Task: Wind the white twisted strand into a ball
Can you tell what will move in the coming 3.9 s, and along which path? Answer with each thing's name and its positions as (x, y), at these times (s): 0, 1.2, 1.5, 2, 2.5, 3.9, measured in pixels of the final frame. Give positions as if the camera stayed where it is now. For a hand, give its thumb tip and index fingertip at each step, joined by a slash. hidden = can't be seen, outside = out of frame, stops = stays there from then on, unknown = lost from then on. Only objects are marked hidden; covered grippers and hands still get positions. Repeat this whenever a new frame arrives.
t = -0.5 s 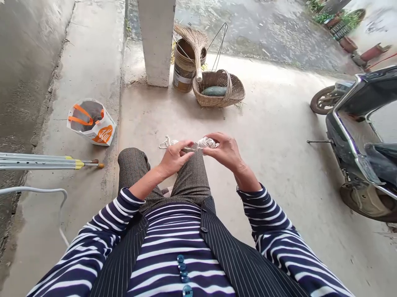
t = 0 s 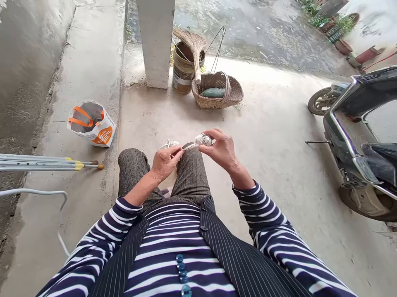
large ball of white twisted strand: (204, 140) (204, 138) (204, 137) (200, 138) (201, 140) (184, 161)
left hand: (183, 152)/(184, 158) (168, 160)/(166, 168) (169, 154)/(167, 164) (185, 178)/(175, 186) (176, 168)/(172, 179) (171, 135)/(171, 138)
right hand: (201, 146)/(200, 138) (203, 142)/(200, 133) (205, 142)/(201, 131) (199, 144)/(195, 133) (202, 146)/(198, 135) (184, 168)/(181, 155)

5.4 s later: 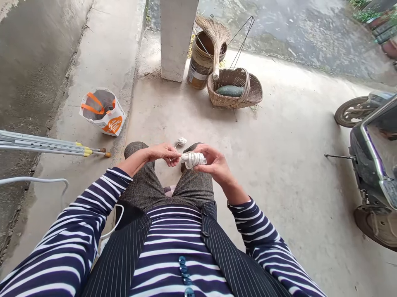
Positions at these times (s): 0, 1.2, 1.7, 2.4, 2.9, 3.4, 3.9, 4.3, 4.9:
large ball of white twisted strand: (194, 160) (233, 171) (245, 163) (238, 174) (268, 187) (260, 194) (239, 172) (229, 153) (200, 146)
left hand: (184, 158)/(179, 163) (157, 97)/(162, 101) (154, 111)/(160, 111) unknown
right hand: (193, 170)/(196, 155) (239, 186)/(236, 161) (251, 181)/(249, 154) (243, 194)/(242, 160) (269, 205)/(273, 174) (267, 215)/(267, 181) (241, 185)/(244, 162) (228, 163)/(233, 145) (203, 149)/(202, 140)

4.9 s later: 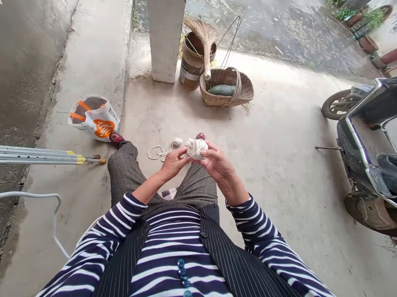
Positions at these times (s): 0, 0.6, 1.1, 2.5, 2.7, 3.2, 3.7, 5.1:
large ball of white twisted strand: (196, 148) (197, 151) (217, 155) (206, 144) (207, 145) (208, 150) (206, 158) (191, 169)
left hand: (193, 157)/(192, 154) (166, 127)/(168, 130) (184, 161)/(189, 166) (194, 152)/(192, 153) (190, 152)/(189, 155) (187, 161)/(187, 162) (183, 156)/(179, 165) (173, 145)/(179, 147)
right hand: (199, 152)/(198, 142) (198, 157)/(200, 145) (216, 164)/(220, 147) (208, 151)/(209, 138) (210, 150)/(210, 140) (212, 156)/(206, 141) (211, 166)/(204, 149) (198, 179)/(191, 160)

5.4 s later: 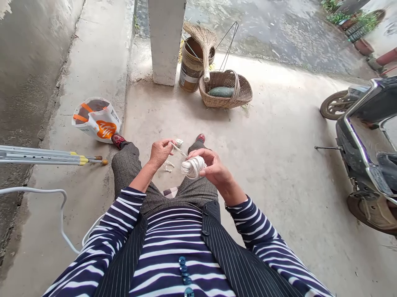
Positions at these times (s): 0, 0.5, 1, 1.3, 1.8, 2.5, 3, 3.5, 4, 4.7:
large ball of white twisted strand: (194, 167) (198, 166) (202, 135) (185, 147) (181, 159) (186, 166) (194, 172) (194, 165) (190, 172) (197, 169)
left hand: (172, 143)/(176, 146) (170, 143)/(174, 145) (176, 168)/(179, 172) (179, 157)/(181, 162) (178, 151)/(177, 156) (180, 164)/(181, 162) (158, 143)/(161, 143) (181, 164)/(179, 166) (176, 154)/(172, 161) (177, 157)/(174, 165)
right hand: (199, 176)/(194, 158) (204, 175)/(199, 157) (198, 141)/(203, 132) (190, 153)/(184, 145) (187, 167)/(178, 153) (189, 171)/(187, 159) (198, 176)/(194, 163) (198, 170)/(194, 157) (194, 178)/(190, 163) (201, 174)/(197, 160)

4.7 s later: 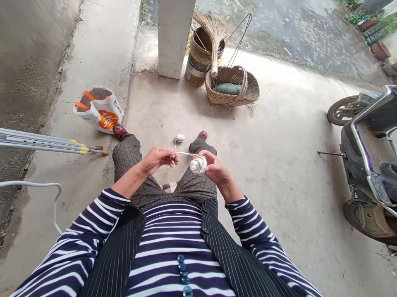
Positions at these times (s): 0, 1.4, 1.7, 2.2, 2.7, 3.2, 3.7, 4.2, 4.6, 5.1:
large ball of white twisted strand: (198, 165) (194, 166) (195, 165) (194, 166) (187, 176) (187, 169) (196, 159) (194, 163) (195, 168) (189, 172)
left hand: (179, 151)/(175, 159) (181, 167)/(180, 169) (181, 172)/(182, 169) (180, 159)/(175, 167) (177, 155)/(166, 160) (184, 169)/(180, 171) (191, 162)/(191, 162) (183, 163)/(184, 166) (183, 161)/(182, 164) (180, 166)/(176, 169)
right hand: (202, 171)/(199, 156) (197, 171)/(197, 158) (199, 171)/(198, 157) (198, 172)/(197, 158) (190, 184)/(184, 167) (188, 176)/(187, 163) (198, 165)/(197, 153) (197, 170)/(194, 157) (197, 174)/(195, 161) (192, 179)/(191, 169)

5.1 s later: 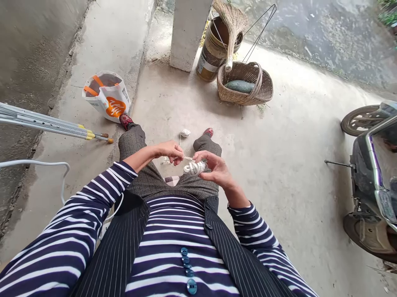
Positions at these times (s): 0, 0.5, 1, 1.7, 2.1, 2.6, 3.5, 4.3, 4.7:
large ball of white twisted strand: (195, 167) (203, 150) (206, 155) (212, 144) (210, 144) (213, 139) (268, 119) (247, 112) (260, 111)
left hand: (186, 160)/(181, 163) (191, 156)/(190, 157) (189, 148)/(187, 152) (195, 158)/(197, 157) (197, 159)/(196, 158) (194, 148)/(193, 152) (171, 148)/(172, 149) (192, 146)/(195, 144) (187, 152)/(183, 151)
right hand: (198, 175)/(197, 164) (204, 160)/(206, 145) (210, 163)/(211, 148) (210, 152)/(217, 139) (207, 152)/(214, 141) (211, 146)/(219, 135) (269, 125)/(269, 120) (247, 120)/(248, 110) (259, 117)/(262, 108)

